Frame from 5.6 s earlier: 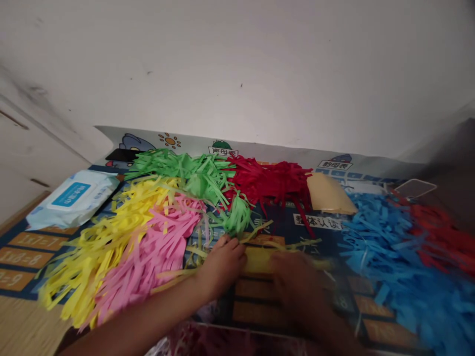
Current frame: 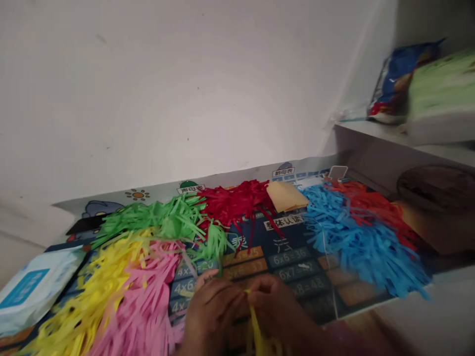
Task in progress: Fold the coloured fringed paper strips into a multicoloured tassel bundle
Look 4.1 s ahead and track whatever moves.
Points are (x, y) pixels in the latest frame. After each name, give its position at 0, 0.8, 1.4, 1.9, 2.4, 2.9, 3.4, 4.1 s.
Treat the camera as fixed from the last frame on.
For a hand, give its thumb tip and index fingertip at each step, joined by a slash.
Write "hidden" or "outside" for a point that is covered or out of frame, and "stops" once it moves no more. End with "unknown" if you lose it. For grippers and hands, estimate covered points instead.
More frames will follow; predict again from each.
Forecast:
yellow fringed paper strip: (254, 318) (244, 322) (236, 325) (237, 326) (239, 315) (240, 321) (244, 329) (244, 323)
right hand: (246, 299)/(252, 302) (284, 214)/(282, 216) (244, 287)/(244, 286) (246, 293)/(247, 292) (249, 288)/(249, 290) (249, 295)/(249, 297) (250, 302)/(252, 306) (252, 302)/(253, 310)

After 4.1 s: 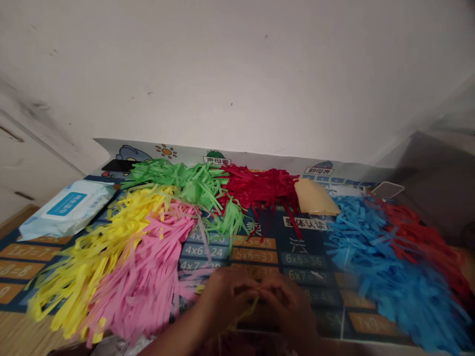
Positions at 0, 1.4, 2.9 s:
yellow fringed paper strip: (249, 305) (263, 304) (232, 308)
left hand: (262, 290)/(263, 293) (267, 295)/(266, 302) (236, 270)/(232, 271)
right hand: (261, 289)/(260, 296) (318, 217)/(315, 218) (243, 275)/(243, 284)

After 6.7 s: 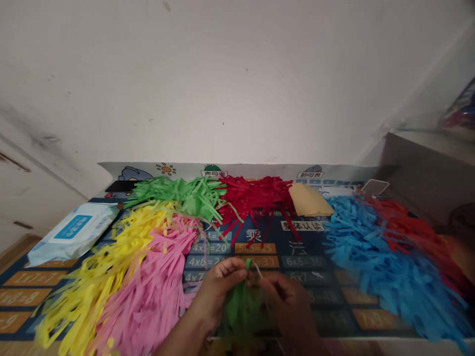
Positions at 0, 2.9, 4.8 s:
thin white string: (263, 287) (313, 274) (313, 274)

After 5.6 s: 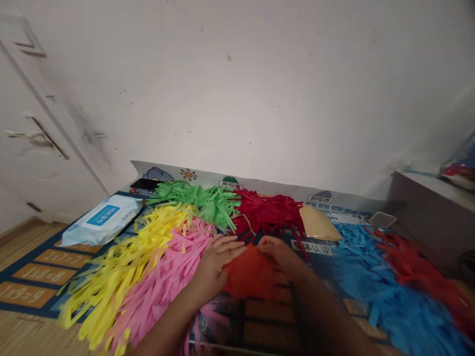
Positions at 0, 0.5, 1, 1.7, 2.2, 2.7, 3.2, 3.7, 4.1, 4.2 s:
orange fringed paper strip: (251, 274) (211, 243) (278, 292) (269, 281) (269, 289) (270, 284) (268, 285) (270, 282) (272, 280) (267, 276)
left hand: (222, 262)/(243, 246) (202, 261)/(213, 238) (259, 306)/(266, 289) (242, 278)/(250, 280) (254, 297)/(262, 296) (255, 276)/(253, 284) (254, 274)/(250, 281) (260, 293)/(258, 292) (255, 282)/(256, 284) (254, 278)/(258, 281)
right hand: (260, 250)/(263, 249) (191, 307)/(188, 280) (370, 281)/(358, 263) (289, 283)/(281, 288) (292, 303)/(279, 301) (287, 281)/(286, 289) (284, 277)/(284, 285) (290, 299)/(278, 291) (295, 294)/(284, 282) (286, 290)/(280, 283)

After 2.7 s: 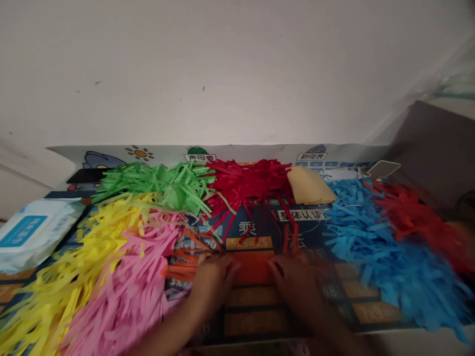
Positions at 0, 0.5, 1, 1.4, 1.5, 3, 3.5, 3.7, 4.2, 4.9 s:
orange fringed paper strip: (252, 268) (251, 269) (253, 267) (255, 265) (248, 262) (248, 253) (252, 254) (252, 253) stops
left hand: (235, 265)/(233, 272) (234, 260)/(231, 268) (242, 281)/(240, 279) (235, 270)/(237, 271) (233, 268)/(238, 269) (241, 258)/(243, 261) (234, 251)/(232, 257) (233, 249)/(231, 256) (240, 257)/(246, 259) (236, 248)/(236, 253)
right hand: (272, 262)/(271, 269) (269, 257)/(270, 263) (275, 283)/(261, 276) (281, 275)/(268, 264) (271, 273)/(263, 267) (258, 259)/(257, 253) (270, 254)/(275, 255) (270, 251)/(276, 254) (265, 255)/(267, 257) (265, 248)/(270, 248)

